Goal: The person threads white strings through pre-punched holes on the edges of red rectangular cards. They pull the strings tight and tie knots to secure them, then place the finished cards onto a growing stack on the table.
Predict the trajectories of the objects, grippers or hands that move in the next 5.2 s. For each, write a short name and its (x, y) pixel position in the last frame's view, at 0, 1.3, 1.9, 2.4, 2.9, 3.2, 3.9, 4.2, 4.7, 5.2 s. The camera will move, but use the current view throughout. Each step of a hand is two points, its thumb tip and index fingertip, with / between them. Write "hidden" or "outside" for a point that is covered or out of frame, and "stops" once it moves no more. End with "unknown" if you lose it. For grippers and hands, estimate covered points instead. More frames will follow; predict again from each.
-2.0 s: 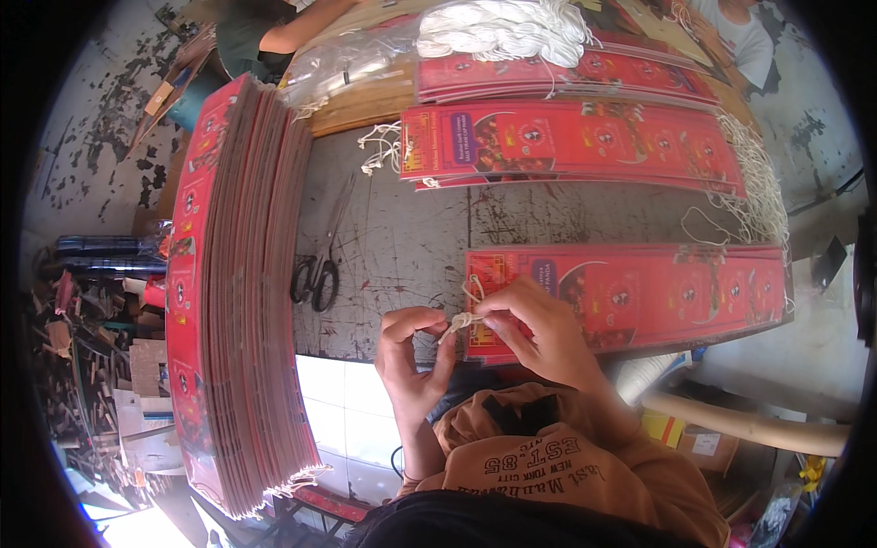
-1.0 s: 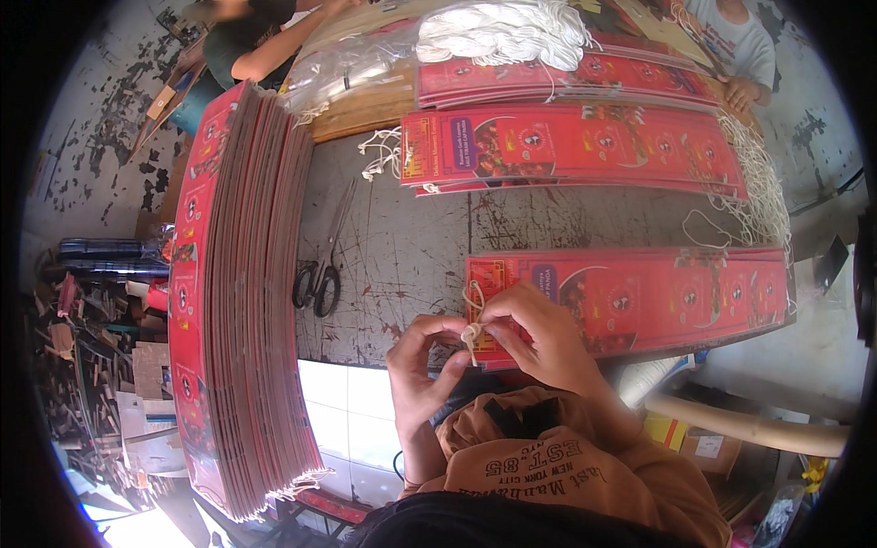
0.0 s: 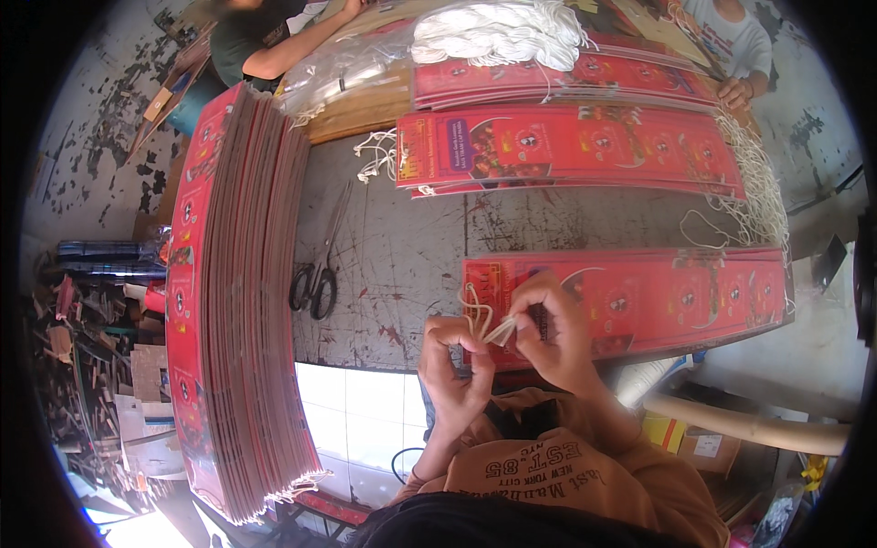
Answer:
white string: (485, 329) (477, 320) (485, 319) (500, 309) (501, 308) (493, 304) (484, 321) (468, 341) (473, 324) (483, 309)
left hand: (477, 345)/(469, 341) (466, 334)/(479, 311) (471, 325)/(479, 294) (503, 323)/(495, 303) (496, 324)/(497, 293) (506, 327)/(512, 302) (478, 366)/(511, 334) (436, 337)/(469, 325) (467, 355)/(474, 351) (478, 342)/(484, 331)
right hand: (514, 323)/(518, 309) (493, 345)/(491, 321) (499, 331)/(498, 316) (516, 314)/(513, 299) (520, 307)/(521, 295) (519, 310)/(526, 300) (515, 345)/(518, 332) (496, 374)/(494, 366) (487, 355)/(486, 346) (498, 329)/(499, 316)

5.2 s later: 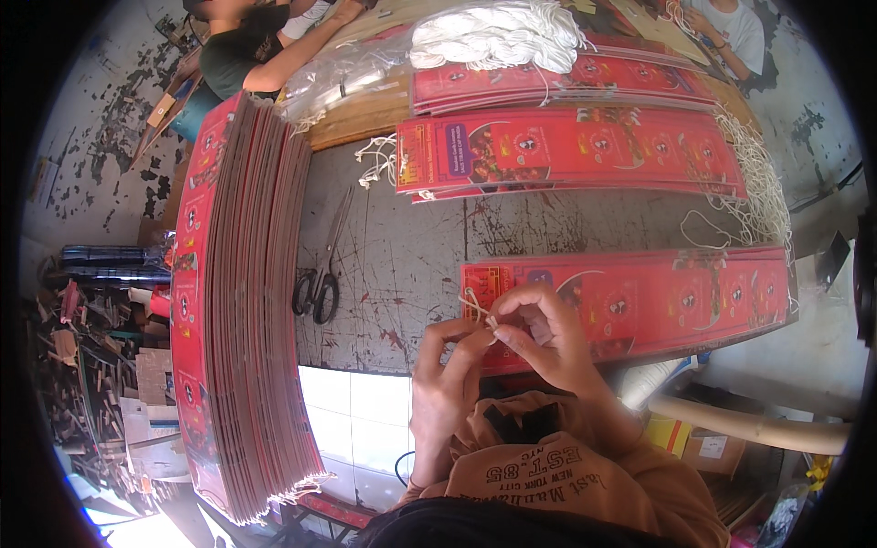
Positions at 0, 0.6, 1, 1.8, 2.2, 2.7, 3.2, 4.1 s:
red rectangular card: (634, 304) (634, 304) (634, 304) (634, 304) (634, 304) (646, 304) (608, 333) (578, 134)
white string: (481, 314) (472, 319) (479, 324) (470, 327) (455, 330) (413, 320) (349, 351) (430, 138)
left hand: (476, 347)/(481, 336) (466, 343)/(467, 327) (470, 337)/(465, 315) (458, 335)/(447, 330) (436, 336)/(423, 334) (360, 346)/(359, 346) (283, 376)/(289, 371) (409, 150)/(405, 145)
right hand: (496, 334)/(496, 321) (481, 339)/(484, 324) (488, 348)/(488, 332) (490, 332)/(478, 317) (486, 343)/(469, 320) (504, 370)/(516, 316) (619, 370)/(622, 329) (704, 209)/(702, 202)

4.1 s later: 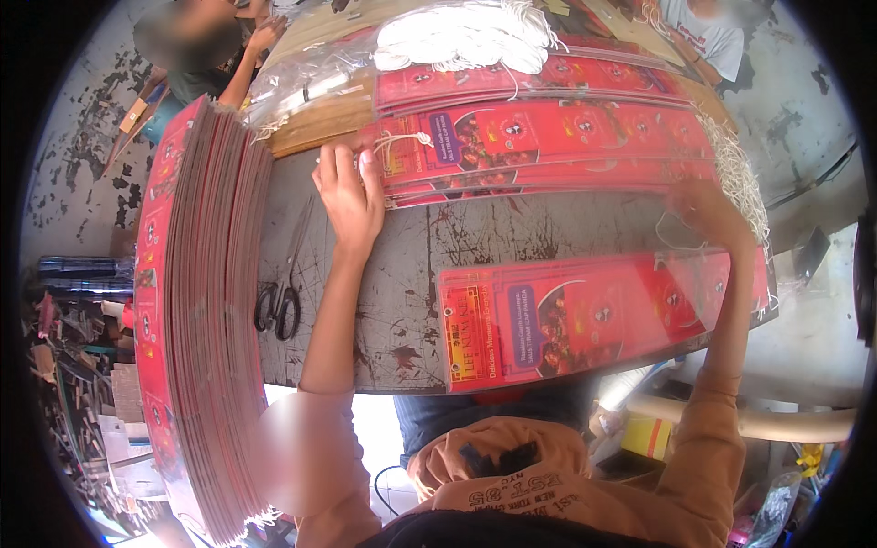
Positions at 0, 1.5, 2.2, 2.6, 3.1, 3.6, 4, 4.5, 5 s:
red rectangular card: (610, 310) (610, 310) (610, 310) (610, 310) (610, 310) (585, 281) (585, 265) (571, 256) (585, 245)
white string: (667, 230) (499, 209) (556, 186) (494, 250) (498, 230) (502, 262) (504, 229) (474, 260) (464, 262)
left hand: (371, 154)/(367, 149) (483, 235)/(485, 221) (482, 210)/(473, 207) (467, 192)/(458, 188) (458, 181)/(455, 180) (480, 214)/(482, 190) (469, 198)/(463, 167) (455, 225)/(454, 165) (454, 263)/(467, 260)
right hand: (680, 209)/(678, 203) (509, 213)/(513, 214) (699, 149)/(677, 189) (772, 122)/(757, 130) (587, 210)/(579, 201) (566, 204)/(552, 192) (530, 128)/(517, 116) (482, 229)/(471, 225) (477, 255)/(475, 246)

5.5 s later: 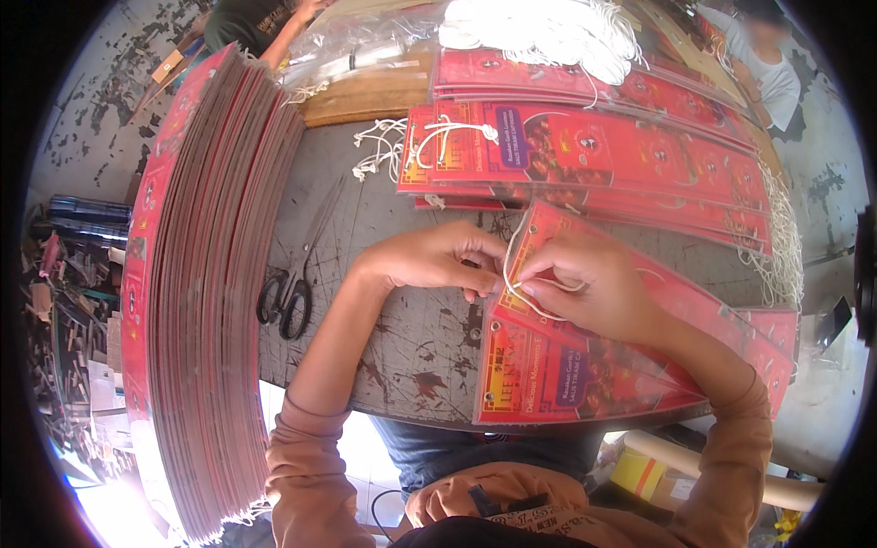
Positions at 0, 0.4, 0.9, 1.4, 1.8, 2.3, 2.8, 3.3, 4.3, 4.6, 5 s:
red rectangular card: (660, 301) (661, 299) (660, 298) (660, 298) (659, 297) (665, 302) (660, 312) (660, 312) (660, 312) (660, 312) (646, 322)
white string: (515, 290) (518, 291) (511, 281) (510, 284) (504, 291) (503, 286) (575, 235) (532, 264) (538, 257) stops
left hand: (504, 290)/(515, 288) (505, 288)/(513, 289) (502, 289)/(520, 285) (500, 291)/(519, 283) (487, 265)/(489, 262) (437, 236)/(440, 233) (409, 225)/(414, 221) (343, 183)/(350, 181) (514, 228)/(512, 187) (504, 215)/(513, 204) (521, 212)/(529, 206)
right hand: (532, 286)/(528, 277) (531, 286)/(530, 275) (526, 297)/(529, 288) (525, 295)/(523, 274) (522, 298)/(537, 284) (528, 309)/(539, 294) (729, 151)/(693, 213) (713, 111)/(688, 101) (571, 197)/(563, 180) (568, 206)/(572, 198) (564, 215)/(569, 209)

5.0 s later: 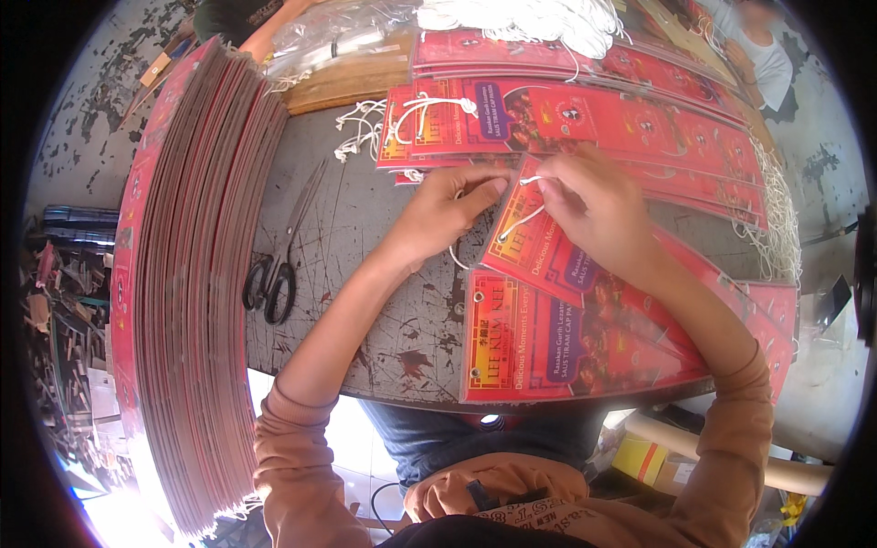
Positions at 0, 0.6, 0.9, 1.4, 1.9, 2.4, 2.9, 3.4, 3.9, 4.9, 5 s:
red rectangular card: (639, 288) (638, 293) (638, 293) (638, 292) (638, 292) (637, 295) (656, 266) stops
white string: (518, 225) (515, 225) (515, 224) (515, 224) (513, 215) (453, 182) (513, 217) (505, 231) (516, 237) (524, 196) (519, 201)
left hand: (504, 184)/(513, 179) (509, 175)/(521, 179) (509, 181)/(521, 178) (509, 186)/(519, 183) (483, 175)/(483, 164) (368, 116)/(361, 113) (500, 200)/(513, 195) (493, 199)/(520, 179) (506, 202)/(556, 169) (490, 215)/(511, 154) (426, 165)/(449, 136)
right hand: (548, 184)/(552, 178) (545, 188)/(555, 183) (540, 191)/(544, 177) (532, 180)/(547, 179) (522, 191)/(543, 167) (517, 198)/(535, 154) (521, 228)/(506, 186) (520, 236)/(511, 215) (512, 251)/(525, 232) (566, 182)/(565, 173) (580, 161)/(575, 157)

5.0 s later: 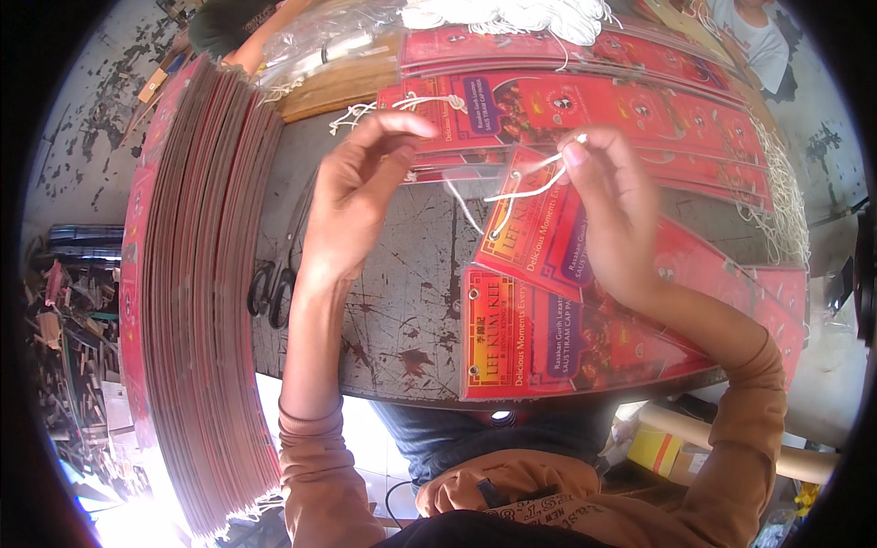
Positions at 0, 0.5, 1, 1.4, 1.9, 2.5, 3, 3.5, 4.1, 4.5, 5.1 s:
white string: (508, 195) (491, 235) (500, 209) (511, 193) (514, 209) (500, 194) (503, 192) (505, 192) (500, 189) (499, 188) (484, 186)
left hand: (415, 165)/(435, 135) (477, 181)/(518, 222) (490, 217)/(482, 213) (495, 213)/(498, 190) (492, 223)/(513, 193) (485, 196)/(477, 142) (497, 201)/(493, 158) (489, 195)/(487, 172) (484, 186)/(487, 164) (482, 186)/(481, 170) (455, 174)/(457, 160)
right hand: (568, 150)/(564, 146) (499, 284)/(501, 295) (508, 215)/(508, 210) (526, 170)/(517, 178) (522, 177)/(516, 180) (508, 204)/(504, 190) (521, 179)/(500, 178) (516, 185)/(500, 182) (516, 190)/(500, 176) (515, 186)/(498, 169) (509, 193)/(507, 175)

